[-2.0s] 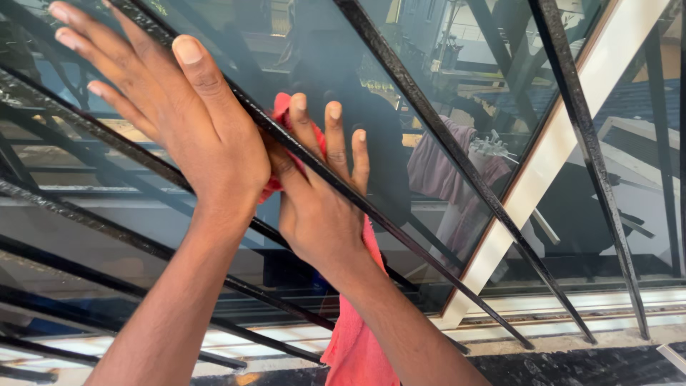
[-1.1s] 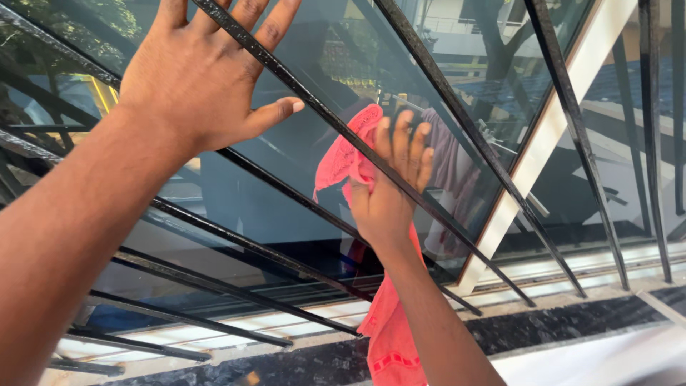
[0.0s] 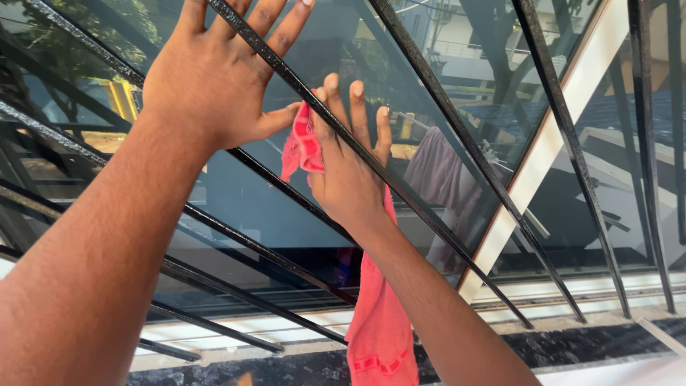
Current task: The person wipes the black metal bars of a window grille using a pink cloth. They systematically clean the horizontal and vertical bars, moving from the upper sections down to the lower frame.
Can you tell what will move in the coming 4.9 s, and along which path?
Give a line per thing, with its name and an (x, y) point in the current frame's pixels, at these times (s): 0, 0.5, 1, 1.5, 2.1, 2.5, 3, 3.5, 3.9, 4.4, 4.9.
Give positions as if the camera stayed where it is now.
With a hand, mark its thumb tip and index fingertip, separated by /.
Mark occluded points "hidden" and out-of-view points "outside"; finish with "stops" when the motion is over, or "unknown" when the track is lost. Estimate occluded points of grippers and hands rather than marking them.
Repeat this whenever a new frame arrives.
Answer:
pink cloth: (375, 273) (392, 285) (403, 283) (393, 277) (431, 307) (407, 284) (378, 273) (387, 280) (396, 285) (362, 270) (361, 262)
left hand: (304, 104)/outside (292, 121)/(325, 44) (293, 114)/(330, 41) (292, 99)/(328, 38) (298, 103)/(336, 41) (301, 108)/(338, 43) (300, 102)/(335, 40) (290, 104)/(326, 36) (294, 103)/(330, 36) (304, 92)/(324, 36) (263, 136)/(229, 62)
right hand: (316, 144)/(319, 92) (349, 203)/(332, 183) (342, 194)/(326, 172) (330, 183)/(309, 163) (412, 240)/(400, 219) (357, 190)/(339, 163) (311, 160)/(306, 130) (345, 177)/(326, 151) (353, 185)/(332, 159) (278, 136)/(273, 112) (265, 145)/(265, 96)

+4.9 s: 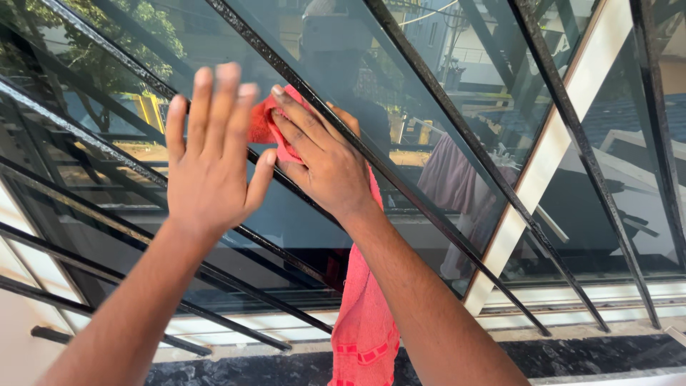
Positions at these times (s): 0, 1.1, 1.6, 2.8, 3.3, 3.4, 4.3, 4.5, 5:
pink cloth: (361, 268) (347, 250) (339, 241) (318, 258) (316, 221) (317, 222) (283, 214) (280, 210) (214, 159)
left hand: (272, 149)/(244, 84) (223, 140)/(205, 140) (212, 137)/(192, 114) (224, 151)/(204, 125) (196, 149)/(190, 122) (198, 146)/(193, 127) (247, 151)/(210, 117) (246, 143)/(211, 109) (136, 75)/(127, 52)
right hand: (276, 157)/(275, 113) (266, 117)/(204, 83) (266, 152)/(245, 144) (244, 152)/(238, 128) (332, 209)/(328, 190) (326, 195)/(321, 181) (257, 72)/(257, 39) (263, 49)/(276, 32) (252, 47)/(272, 46)

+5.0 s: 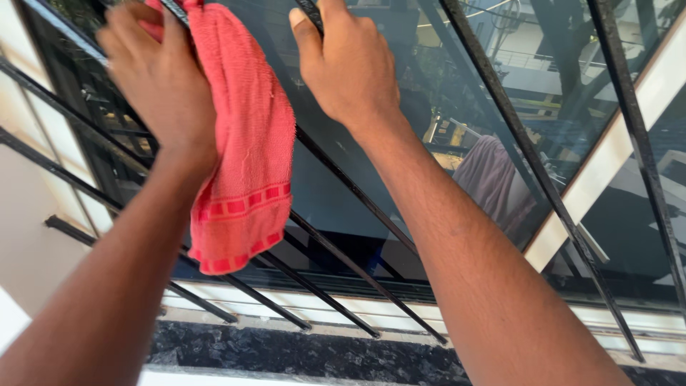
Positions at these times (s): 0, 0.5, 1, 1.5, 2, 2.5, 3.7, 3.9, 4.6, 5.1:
pink cloth: (244, 129) (286, 150) (253, 130) (250, 132) (286, 148) (252, 124) (303, 162) (306, 167) (311, 185) (313, 197)
left hand: (181, 35)/(174, 13) (244, 77)/(185, 9) outside outside outside outside (251, 50)/outside (264, 56)/outside (302, 118)/(301, 64) (276, 140)/(285, 100)
right hand: (297, 17)/(316, 18) (298, 9)/(324, 47) (301, 16)/(328, 64) (303, 6)/(324, 67) (309, 2)/(337, 59) (306, 1)/(338, 66) (311, 3)/(340, 61) (305, 9)/(340, 47) (314, 97)/(277, 52) (308, 84)/(303, 47)

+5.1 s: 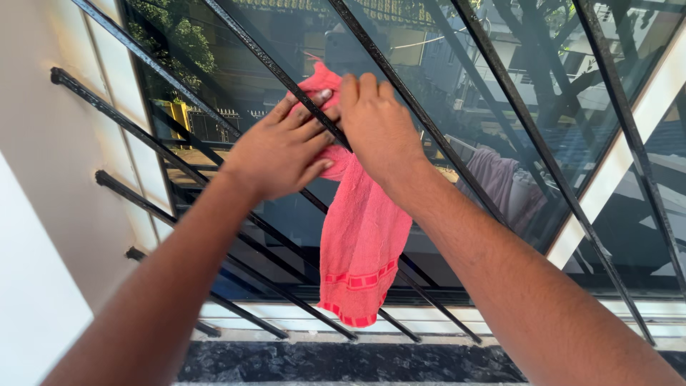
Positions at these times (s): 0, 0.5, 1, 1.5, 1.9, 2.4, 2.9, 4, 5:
pink cloth: (362, 214) (351, 226) (373, 216) (368, 226) (323, 218) (312, 205) (326, 240) (282, 251) (318, 280)
left hand: (328, 165)/(334, 129) (301, 126)/(285, 115) (329, 161)/(297, 169) (313, 193)/(289, 192) (295, 188)/(279, 173) (193, 138)/(182, 39) (198, 161)/(182, 37) (211, 115)/(176, 36) (203, 119)/(166, 38)
right hand: (356, 114)/(353, 83) (319, 170)/(314, 156) (323, 209)/(315, 199) (355, 172)/(356, 148) (295, 185)/(292, 141) (264, 149)/(230, 104) (306, 201)/(286, 168) (247, 202)/(216, 178) (297, 252)/(276, 238)

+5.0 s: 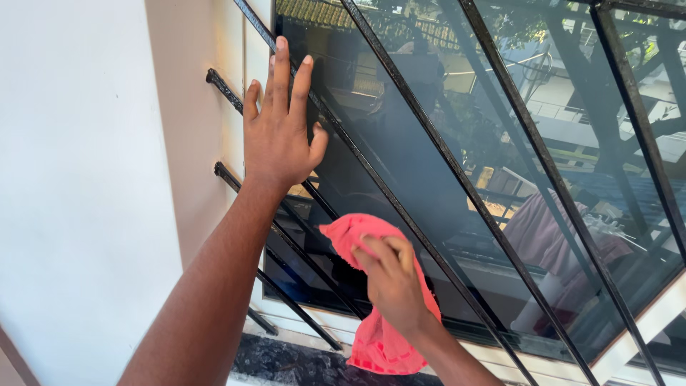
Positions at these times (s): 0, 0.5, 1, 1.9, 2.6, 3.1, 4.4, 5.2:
pink cloth: (384, 292) (353, 267) (374, 290) (496, 212) (533, 246) (528, 254) (599, 257) (620, 240)
left hand: (310, 126)/(304, 57) (313, 130)/(309, 62) (315, 127)/(311, 60) (314, 132)/(305, 71) (310, 124)/(298, 65) (411, 115)/(443, 60) (555, 163)/(541, 156) (627, 124)/(591, 122)
right hand: (366, 261)/(351, 244) (283, 237)/(277, 209) (329, 274)/(314, 248) (530, 149)/(520, 136) (524, 189)/(564, 155) (508, 194)/(550, 164) (680, 199)/outside (655, 145)/outside

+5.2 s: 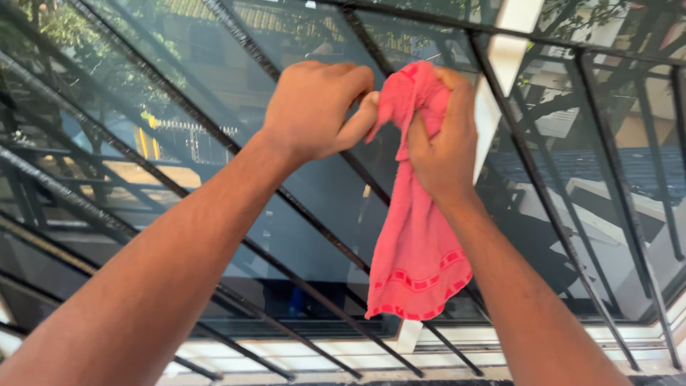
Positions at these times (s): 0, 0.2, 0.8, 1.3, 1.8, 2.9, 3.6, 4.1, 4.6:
pink cloth: (416, 204) (403, 215) (402, 220) (411, 218) (403, 218) (398, 213) (404, 227) (411, 232) (410, 240)
left hand: (379, 99)/(361, 102) (392, 112)/(374, 75) (342, 127)/(370, 64) (331, 130)/(343, 58) (331, 120)/(340, 46) (331, 119)/(347, 53) (339, 122)/(353, 54) (345, 119)/(360, 51) (324, 107)/(287, 114)
right hand: (421, 114)/(438, 74) (409, 116)/(421, 91) (414, 124)/(428, 130) (364, 104)/(379, 74) (359, 96)/(369, 60) (352, 86)/(368, 53) (367, 108)/(384, 81) (383, 109)/(415, 102) (384, 119)/(408, 100)

